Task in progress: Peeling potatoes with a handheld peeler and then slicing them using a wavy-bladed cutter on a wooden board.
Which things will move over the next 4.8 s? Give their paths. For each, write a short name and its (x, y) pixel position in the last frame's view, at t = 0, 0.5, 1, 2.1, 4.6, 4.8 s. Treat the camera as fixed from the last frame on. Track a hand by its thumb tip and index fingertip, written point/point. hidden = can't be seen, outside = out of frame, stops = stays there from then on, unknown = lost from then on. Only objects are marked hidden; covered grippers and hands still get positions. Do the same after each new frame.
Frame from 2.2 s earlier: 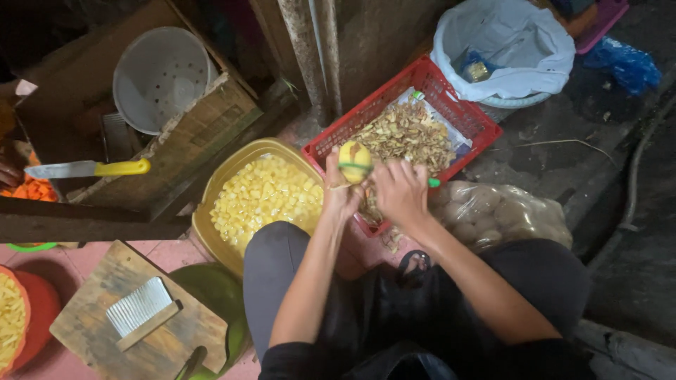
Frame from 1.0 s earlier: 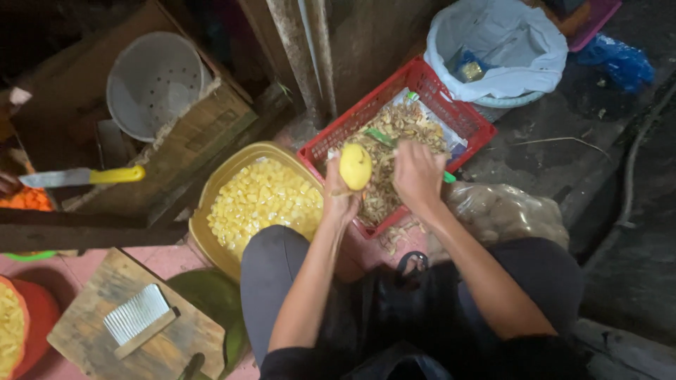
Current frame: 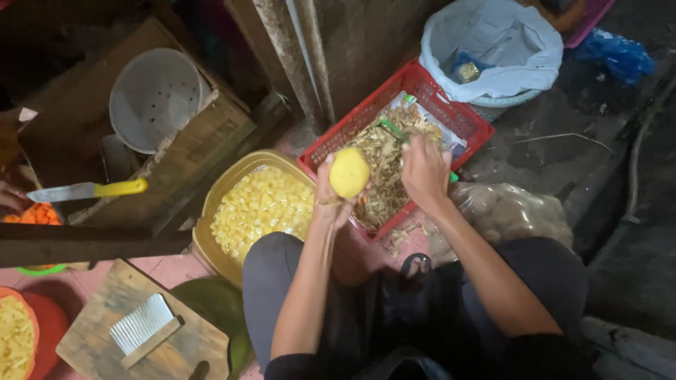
peeled yellow potato: (349, 173) (352, 171) (352, 160) (379, 130) hidden hidden
green handheld peeler: (413, 146) (383, 170) (463, 109) (440, 134) (420, 148) (375, 179)
left hand: (330, 158)/(350, 155) (332, 156)/(352, 158) (347, 152)/(346, 140) (355, 125)/(391, 119) unknown
right hand: (404, 148)/(410, 148) (374, 168)/(376, 162) (447, 121)/(461, 115) (442, 137)/(444, 124) (431, 149)/(437, 148) (385, 151)/(389, 148)

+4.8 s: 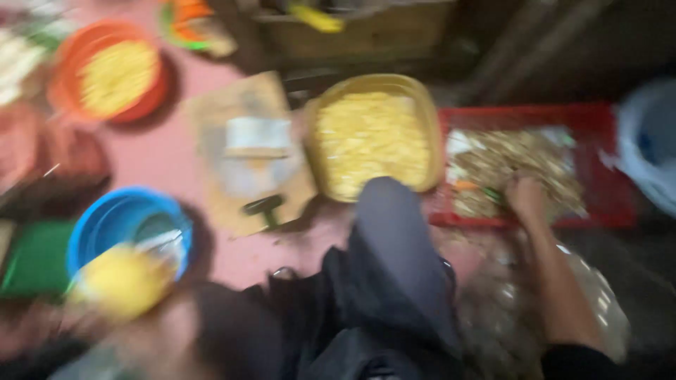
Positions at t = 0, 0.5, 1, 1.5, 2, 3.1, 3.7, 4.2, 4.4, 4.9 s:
peeled yellow potato: hidden (195, 207) (225, 182) (214, 186) (199, 187) (202, 184) (197, 144) (212, 141) (195, 141) (195, 141)
green handheld peeler: (499, 196) hidden hidden hidden hidden (504, 218) stops
wavy-bladed cutter with wooden handle: (258, 138) (231, 152) (254, 147) (201, 152) (191, 162) (203, 162) (238, 160) (272, 122) (312, 106) (276, 149)
right hand: (507, 181)/(510, 182) (265, 159)/(260, 141) (285, 131)/(287, 127) (233, 149)/(235, 132) (226, 155)/(222, 139) (228, 164)/(229, 150) (258, 158)/(267, 148) (287, 104)/(291, 96) (324, 94)/(331, 85) (289, 147)/(296, 129)

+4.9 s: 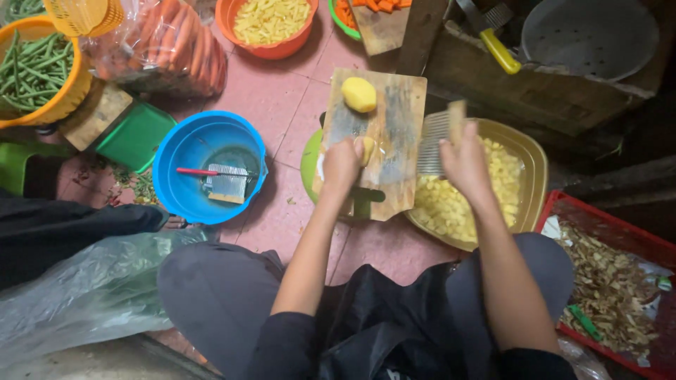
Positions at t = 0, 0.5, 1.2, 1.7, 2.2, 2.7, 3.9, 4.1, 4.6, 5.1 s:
wavy-bladed cutter with wooden handle: (440, 139) (367, 122) (358, 125) (410, 135) (369, 131) (363, 126) (364, 125) (358, 131) (461, 109) (597, 113)
small yellow potato slice: (365, 150) (363, 148) (364, 153) (378, 158) (375, 161) (369, 161) hidden hidden (391, 143) hidden
left hand: (363, 145)/(354, 153) (362, 156)/(361, 148) (356, 155)/(361, 148) (372, 172)/(368, 149) (372, 168)/(373, 156) (368, 168)/(370, 157) (369, 164)/(370, 161) (366, 168)/(368, 158) (382, 164)/(374, 142) (453, 123)/(454, 113)
right hand: (435, 142)/(450, 129) (372, 132)/(379, 112) (370, 132)/(376, 119) (414, 137)/(423, 121) (378, 144)/(383, 137) (373, 147)/(377, 138) (372, 145)/(377, 134) (371, 152)/(376, 141) (461, 111)/(472, 99) (589, 118)/(606, 103)

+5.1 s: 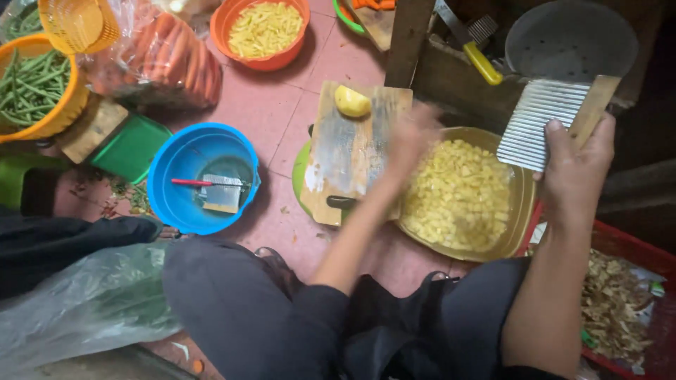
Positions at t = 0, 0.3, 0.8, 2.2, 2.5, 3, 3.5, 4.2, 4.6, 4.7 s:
peeled yellow potato: (353, 101) (346, 103) (310, 139) (407, 175) (405, 173) (407, 176) (471, 169) (560, 196) (543, 201) (558, 201)
wavy-bladed cutter with wooden handle: (555, 123) (523, 116) (381, 137) stops
yellow-handled knife: (467, 43) (467, 43) (467, 43) (401, 192) (397, 183) (459, 123) (501, 153) (573, 205) (580, 205) (574, 207)
left hand: (431, 131)/(432, 121) (366, 119)/(333, 89) (293, 140)/(297, 118) (423, 220)/(409, 154) (424, 205)/(403, 157) (395, 164)/(399, 145) (460, 147)/(469, 147) (546, 182)/(556, 188) (523, 173)/(551, 185) (535, 173)/(553, 183)
right hand: (556, 126)/(572, 111) (523, 120)/(540, 107) (436, 71)/(452, 66) (427, 216)/(420, 178) (424, 210)/(419, 176) (474, 151)/(456, 150) outside (560, 241)/(583, 222) (567, 246)/(601, 221) (558, 241)/(596, 216)

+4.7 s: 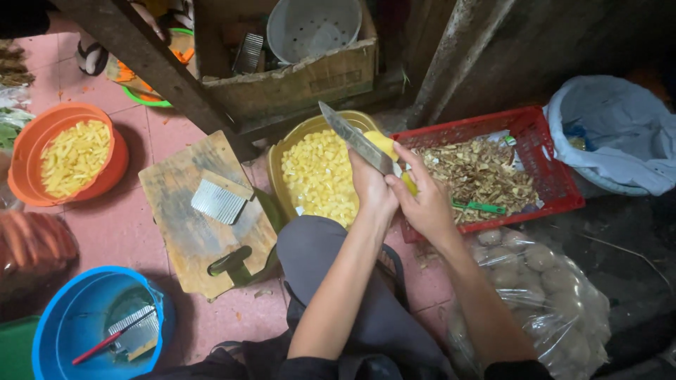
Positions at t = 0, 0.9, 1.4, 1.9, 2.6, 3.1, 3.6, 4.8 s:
peeled yellow potato: (379, 146) (370, 161) (332, 156) (193, 225) (189, 220) (188, 230) (181, 224) (189, 237)
yellow-handled knife: (373, 152) (365, 150) (518, 119) (357, 131) (177, 145) (197, 226) (190, 219) (212, 244)
left hand: (345, 140)/(367, 136) (351, 148)/(360, 148) (323, 154)/(349, 141) (196, 216)/(179, 212) (207, 217)/(173, 215) (195, 231)/(185, 222) (190, 226)/(178, 221) (192, 236)/(188, 234)
right hand: (388, 180)/(395, 146) (382, 173)/(386, 156) (531, 128)/(511, 156) (444, 116)/(452, 96) (206, 160)/(219, 140) (230, 233)/(243, 228) (221, 229)/(236, 227) (244, 249)/(252, 244)

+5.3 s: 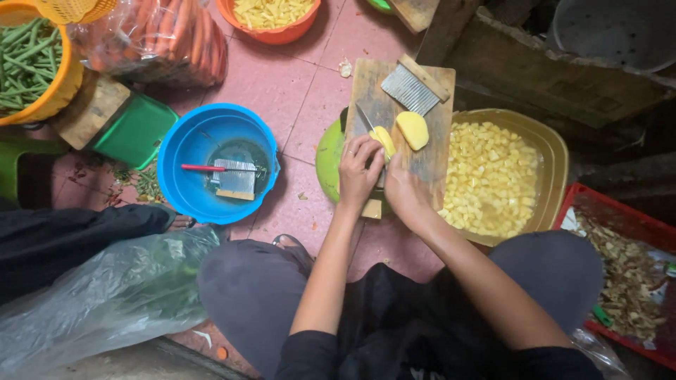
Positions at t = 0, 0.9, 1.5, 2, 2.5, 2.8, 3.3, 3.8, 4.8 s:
peeled yellow potato: (381, 144) (382, 148) (393, 146) (401, 140) (378, 122) (376, 121) (373, 120) (378, 132) (390, 154)
wavy-bladed cutter with wooden handle: (414, 84) (414, 84) (414, 84) (414, 84) (414, 84) (414, 84) (410, 84) (437, 39) (416, 148)
yellow-handled knife: (381, 148) (387, 157) (469, 105) (412, 67) (395, 69) (395, 71) (395, 69) (402, 79) (402, 79)
thick yellow potato slice: (412, 130) (412, 130) (412, 130) (412, 130) (417, 127) (414, 126) (415, 121) (419, 125) (431, 118)
left hand: (382, 150)/(383, 146) (392, 156)/(382, 146) (409, 167)/(383, 130) (412, 164)/(403, 114) (429, 142)/(424, 113) (427, 148)/(421, 112) (424, 142)/(418, 111) (427, 141)/(413, 99) (391, 174)/(385, 146)
right hand: (395, 171)/(395, 168) (401, 185)/(408, 184) (468, 142)/(475, 133) (427, 91)/(428, 71) (409, 62)/(414, 65) (407, 61)/(413, 57) (407, 63)/(412, 58) (447, 21)/(453, 10) (420, 157)/(425, 135)

